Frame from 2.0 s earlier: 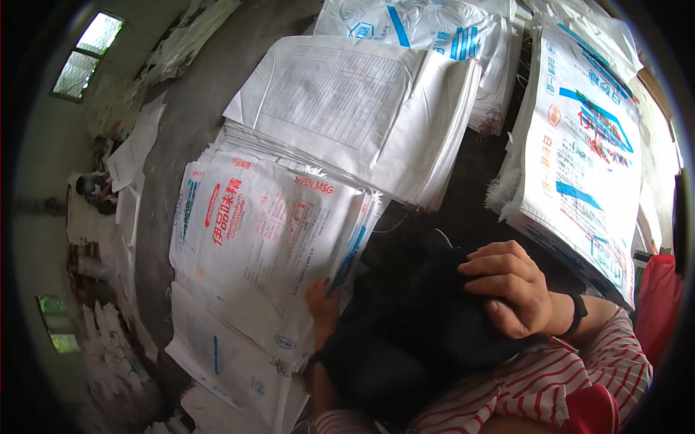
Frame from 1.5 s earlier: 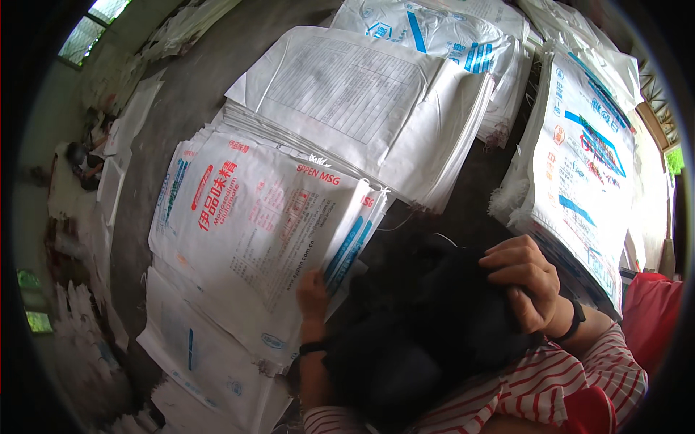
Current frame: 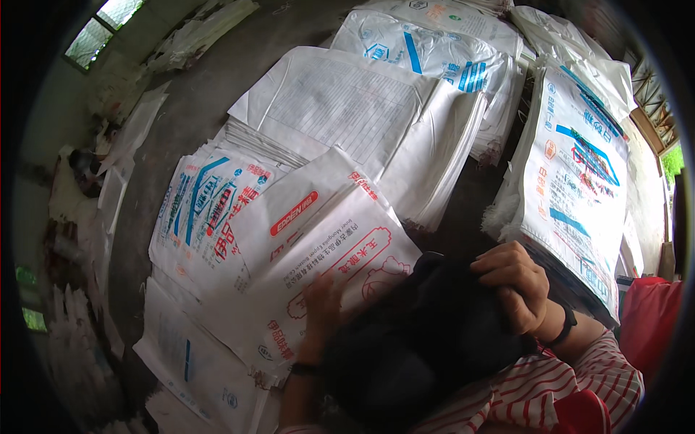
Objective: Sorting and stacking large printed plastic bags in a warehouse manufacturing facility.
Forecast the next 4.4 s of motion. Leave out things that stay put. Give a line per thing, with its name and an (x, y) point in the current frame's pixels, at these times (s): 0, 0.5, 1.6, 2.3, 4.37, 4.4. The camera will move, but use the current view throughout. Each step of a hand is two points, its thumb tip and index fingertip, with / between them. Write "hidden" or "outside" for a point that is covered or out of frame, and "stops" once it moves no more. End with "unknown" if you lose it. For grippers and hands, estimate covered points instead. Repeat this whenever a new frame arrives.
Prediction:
white woven bag with red print: (315, 260) (307, 261) (329, 241) (260, 88) (245, 56) (245, 56)
bunch of white bags with blue stripes and red lettering: (215, 215) (215, 215) (215, 215) (215, 215) (265, 237) (274, 232)
left hand: (351, 302)/(335, 279) (339, 308)/(339, 298) (289, 252)/(275, 250) (217, 84)/(211, 85) (318, 274)/(316, 271) (309, 271)/(308, 269)
right hand: (503, 293)/(485, 281) (498, 293)/(482, 283) (500, 287)/(486, 278) (487, 296)/(472, 282) (357, 251)/(357, 251) (361, 252)/(361, 252)

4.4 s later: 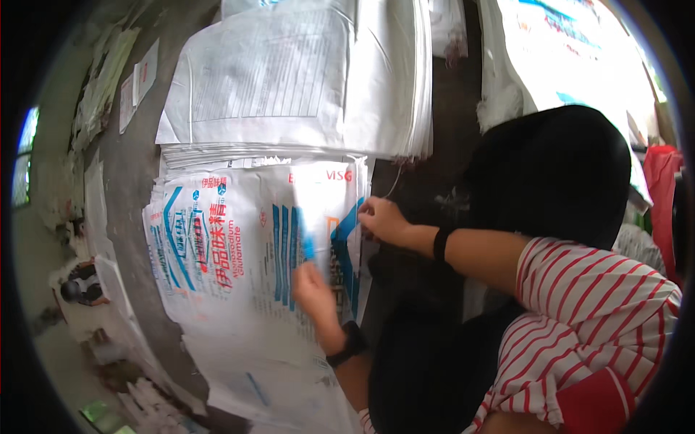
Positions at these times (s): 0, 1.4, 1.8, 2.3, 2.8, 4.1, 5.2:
bunch of white bags with blue stripes and red lettering: (255, 244) (238, 255) (250, 245) (249, 234) (244, 241) (250, 235) (248, 241)
left hand: (313, 269)/(311, 267) (298, 284)/(289, 282) (347, 255)/(339, 242) (296, 264)/(284, 268) (329, 260)/(318, 247) (286, 270)/(270, 274) (318, 261)/(300, 262)
right hand: (359, 217)/(359, 216) (357, 205)/(361, 205) (349, 215)/(351, 216) (350, 212)/(352, 215) (352, 213)/(356, 210) (334, 232)/(334, 231) (334, 225)/(337, 227)

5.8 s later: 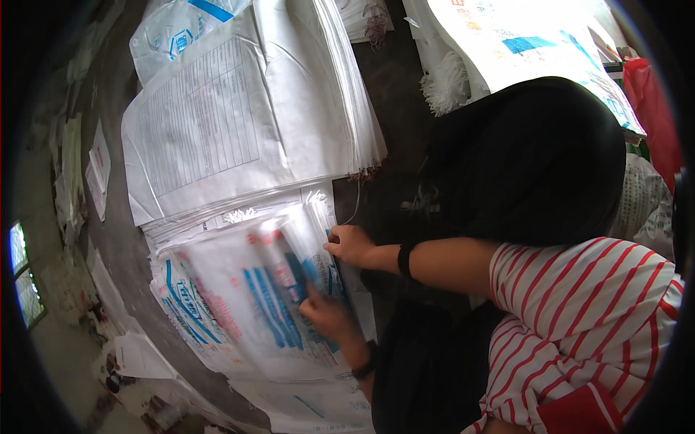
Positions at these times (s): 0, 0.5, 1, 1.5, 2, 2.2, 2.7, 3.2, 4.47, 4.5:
bunch of white bags with blue stripes and red lettering: (244, 295) (246, 293) (239, 304) (263, 323) (277, 316) (271, 323) (267, 358) (262, 324) hidden hidden
left hand: (319, 300)/(304, 289) (331, 279)/(312, 270) (253, 346)/(234, 351) (372, 320)/(361, 311) (381, 310)/(372, 303) (382, 327)/(368, 322) (311, 285)/(303, 278) (338, 354)/(344, 346) outside outside
right hand: (328, 243)/(334, 240) (323, 252)/(328, 249) (308, 257)/(316, 265) (311, 206)/(322, 221) (344, 253)/(341, 242) (316, 262)/(320, 253) (297, 302)/(300, 288) (250, 247)/(259, 240) unknown

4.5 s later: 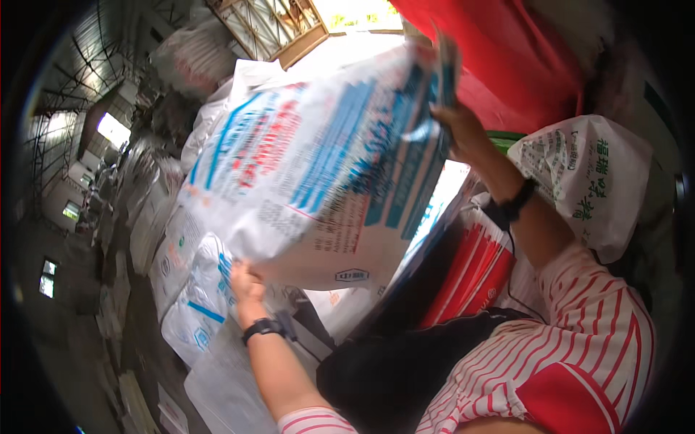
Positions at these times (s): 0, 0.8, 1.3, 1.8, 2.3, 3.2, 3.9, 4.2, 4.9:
bunch of white bags with blue stripes and red lettering: (315, 168) (363, 189) (351, 200) (355, 195) (355, 197) (357, 199) (358, 210) (356, 202) (356, 195)
left hand: (247, 257)/(247, 254) (325, 282)/(324, 277) (330, 298)/(338, 303) (318, 265)/(322, 270) (309, 270)/(308, 271) (317, 269)/(312, 270) (326, 302)/(317, 300) (327, 305)/(318, 301) (305, 309)/(316, 309)
right hand: (429, 103)/(422, 96) (454, 194)/(456, 195) (450, 195)/(450, 196) (456, 197)/(455, 195) (462, 192)/(462, 194) (473, 195)/(468, 195) (467, 172)/(466, 184) (472, 172)/(468, 180) (474, 141)/(476, 140)

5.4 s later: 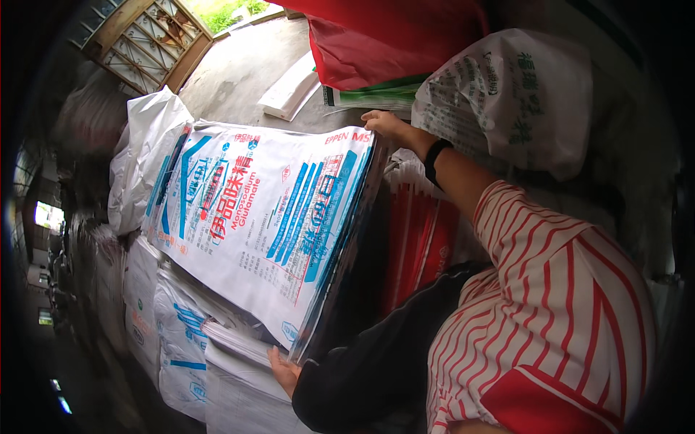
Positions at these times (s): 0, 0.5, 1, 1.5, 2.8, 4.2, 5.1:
bunch of white bags with blue stripes and red lettering: (258, 217) (267, 206) (253, 247) stops
left hand: (271, 347)/(279, 338) (269, 357)/(277, 347) outside outside (373, 420)/(365, 427) (382, 433)/outside (373, 427)/(361, 428)
right hand: (365, 127)/(360, 122) (372, 114)/(366, 109) (320, 311)/(291, 299) (329, 313)/(303, 315) (360, 413)/(363, 410) (353, 430)/(357, 428) (354, 416)/(356, 413)

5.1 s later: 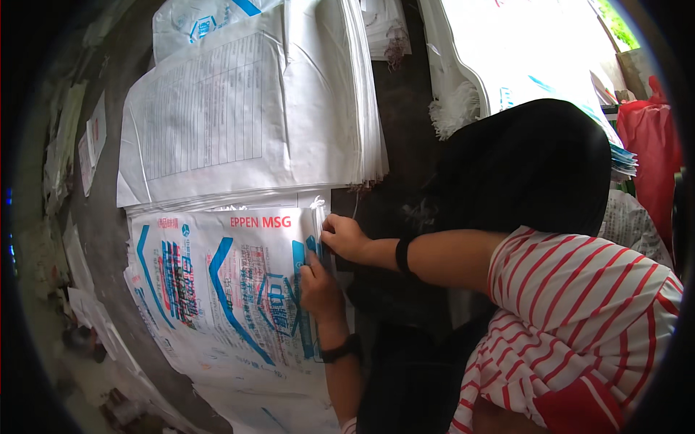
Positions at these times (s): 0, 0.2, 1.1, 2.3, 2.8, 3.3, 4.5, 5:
bunch of white bags with blue chevrons and overlapping print: (225, 293) (226, 295) (182, 302) (182, 344) (227, 291) stops
left hand: (321, 268)/(310, 253) (323, 274)/(312, 258) (248, 340)/(234, 335) (208, 395)/(192, 397) (323, 273)/(303, 263) (333, 270)/(303, 267) (321, 278)/(306, 266) (327, 272)/(302, 267)
right hand: (321, 233)/(324, 232) (321, 232)/(323, 233) (317, 240)/(320, 230) (323, 239)/(329, 225) (321, 241)/(326, 231) (314, 251)/(321, 245) (317, 248)/(322, 248) (319, 254)/(318, 254)

